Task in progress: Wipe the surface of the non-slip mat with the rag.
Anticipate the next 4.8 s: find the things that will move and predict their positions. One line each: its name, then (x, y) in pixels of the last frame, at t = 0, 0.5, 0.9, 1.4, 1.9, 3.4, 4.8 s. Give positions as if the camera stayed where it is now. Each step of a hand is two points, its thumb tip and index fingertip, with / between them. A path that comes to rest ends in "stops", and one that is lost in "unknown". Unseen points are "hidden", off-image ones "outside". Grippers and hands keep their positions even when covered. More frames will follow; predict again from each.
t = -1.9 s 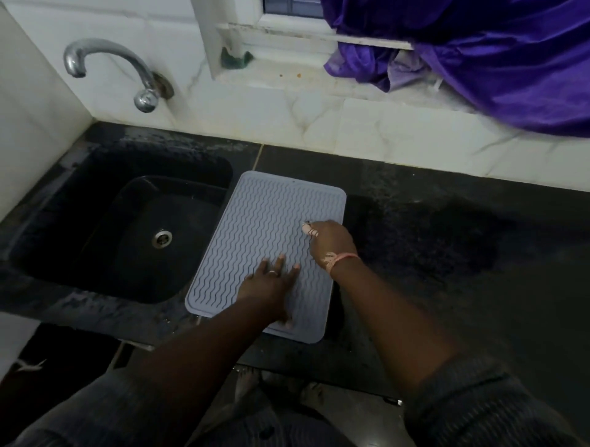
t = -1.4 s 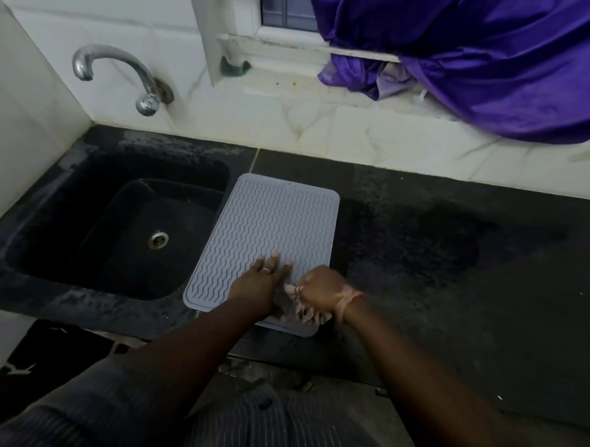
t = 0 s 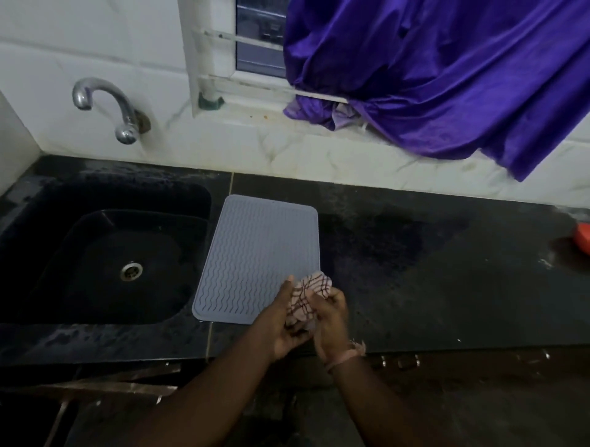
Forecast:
pink checkered rag: (308, 297) (318, 279) (339, 265) (303, 237) (320, 314) (313, 239) (315, 264)
left hand: (297, 279)/(311, 294) (307, 250)/(312, 271) (308, 260)/(312, 282) (304, 322)/(288, 300) (300, 320)/(293, 302) (296, 322)/(283, 305) (310, 320)/(310, 317)
right hand: (309, 295)/(315, 289) (312, 296)/(310, 250) (332, 256)/(324, 248) (310, 236)/(304, 237) (312, 315)/(302, 312) (312, 243)/(307, 234) (316, 268)/(317, 270)

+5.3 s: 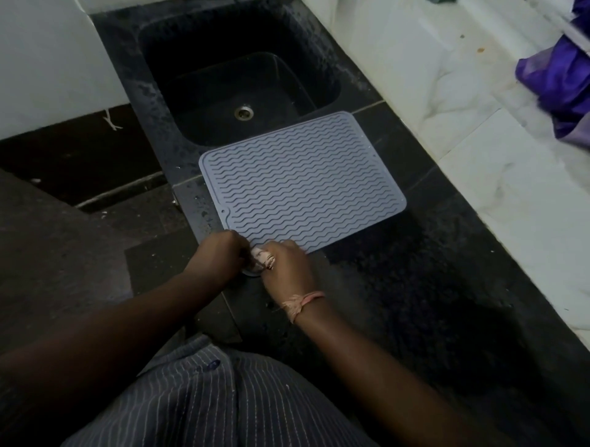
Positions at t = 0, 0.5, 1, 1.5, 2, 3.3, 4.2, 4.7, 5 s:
pink checkered rag: (263, 259) (356, 214) (347, 216) (340, 205) (384, 184) (274, 217) (299, 158) (296, 145) (316, 131)
left hand: (246, 261)/(249, 258) (244, 261)/(249, 261) (267, 250)/(276, 227) (267, 254)/(275, 228) (266, 255)/(269, 231) (249, 218)/(253, 202) (252, 172)/(267, 147) (295, 108)/(308, 133) (319, 93)/(333, 120)
right hand: (265, 269)/(259, 257) (350, 217)/(353, 219) (339, 220)/(340, 222) (328, 209)/(330, 207) (385, 191)/(381, 182) (273, 227)/(265, 217) (298, 158)/(294, 158) (306, 141)/(306, 128) (302, 137)/(349, 118)

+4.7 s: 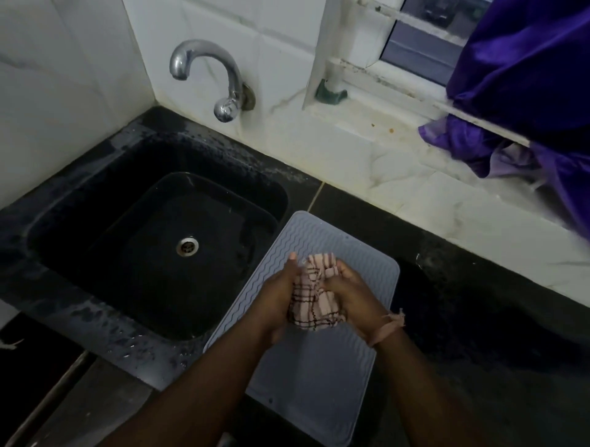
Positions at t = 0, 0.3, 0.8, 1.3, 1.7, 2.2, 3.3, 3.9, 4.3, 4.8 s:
pink checkered rag: (316, 292) (326, 269) (324, 225) (303, 214) (298, 209) (296, 208) (314, 215) (302, 207) (337, 233) (331, 232)
left hand: (297, 260)/(319, 274) (315, 238)/(337, 252) (291, 221)/(294, 215) (290, 227)/(289, 223) (289, 227)/(287, 228) (288, 229)/(288, 224) (297, 230)/(299, 214) (300, 228)/(292, 220) (297, 231)/(300, 212) (324, 237)/(318, 220)
right hand: (321, 282)/(310, 267) (312, 278)/(342, 238) (325, 230)/(326, 211) (304, 217)/(302, 212) (302, 215)/(298, 202) (302, 212)/(296, 206) (316, 219)/(313, 217) (303, 209)/(302, 211) (341, 238)/(337, 237) (334, 232)/(335, 232)

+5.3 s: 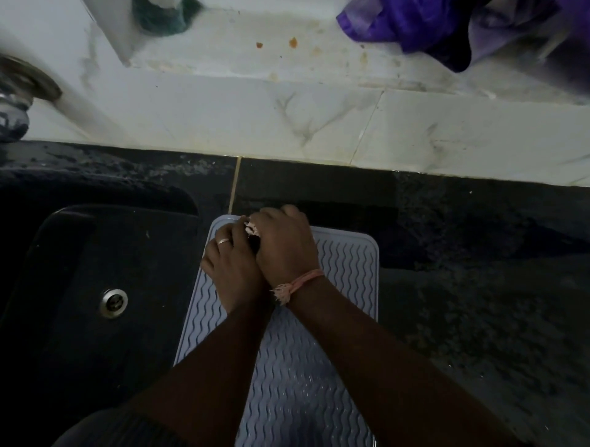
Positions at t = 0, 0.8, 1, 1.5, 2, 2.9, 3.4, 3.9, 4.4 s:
pink checkered rag: (252, 229) (263, 230) (302, 233) (287, 210) (302, 223) (296, 238) (292, 232) (345, 229) (350, 232)
left hand: (261, 245)/(240, 222) (262, 245)/(248, 217) (258, 256)/(247, 215) (255, 250)/(247, 216) (271, 249)/(268, 220) (288, 258)/(280, 228) (300, 265)/(286, 232) (299, 251)/(291, 225) (294, 258)/(290, 229)
right hand: (257, 234)/(254, 227) (266, 248)/(263, 229) (313, 245)/(310, 228) (302, 219)/(293, 199) (308, 236)/(303, 218) (303, 239)/(301, 235) (292, 233)/(293, 223) (356, 241)/(353, 229) (348, 247)/(346, 245)

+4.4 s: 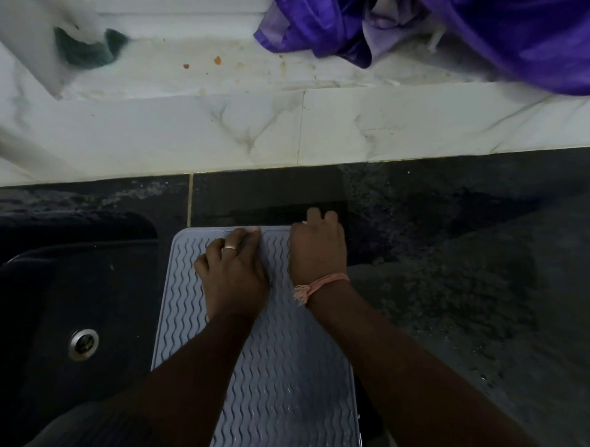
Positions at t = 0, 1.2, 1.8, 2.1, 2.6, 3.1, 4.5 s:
pink checkered rag: (304, 224) (327, 236) (342, 238) (340, 248) (378, 264) (367, 266) (345, 292)
left hand: (257, 258)/(250, 232) (266, 253)/(260, 229) (276, 253)/(263, 233) (310, 265)/(309, 231) (306, 252)/(306, 237) (332, 291)/(328, 264) (344, 331)/(313, 267)
right hand: (304, 238)/(304, 238) (318, 211)/(324, 227) (345, 217)/(343, 230) (327, 221)/(332, 224) (374, 242)/(362, 242) (347, 251)/(361, 262) (328, 276)/(337, 278)

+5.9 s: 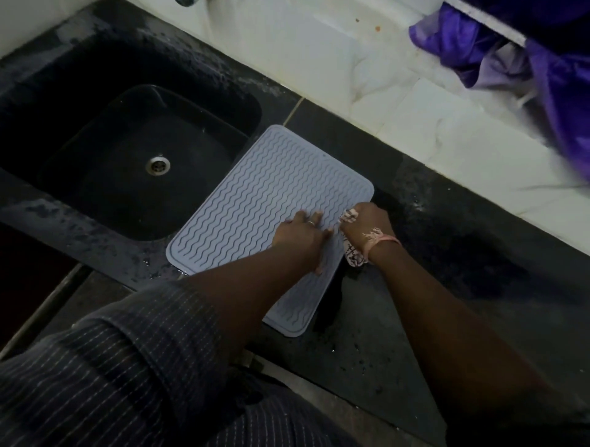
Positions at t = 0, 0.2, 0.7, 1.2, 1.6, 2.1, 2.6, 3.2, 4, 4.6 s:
pink checkered rag: (352, 238) (343, 260) (375, 203) (358, 231) (345, 260) (330, 277) (328, 275) (322, 269) (326, 292) (319, 311)
left hand: (318, 270)/(329, 222) (319, 265)/(328, 223) (314, 262)/(327, 220) (317, 263)/(329, 223) (315, 266)/(330, 225) (306, 296)/(320, 243) (315, 291)/(321, 249) (304, 292)/(314, 250) (303, 297)/(312, 260) (289, 314)/(300, 274)
right hand: (346, 223)/(351, 225) (332, 237)/(340, 247) (371, 184)/(376, 197) (352, 216)/(357, 216) (336, 241)/(343, 243) (326, 257)/(333, 259) (326, 262)/(333, 257) (319, 267)/(328, 262) (322, 274)/(328, 271) (312, 292)/(319, 289)

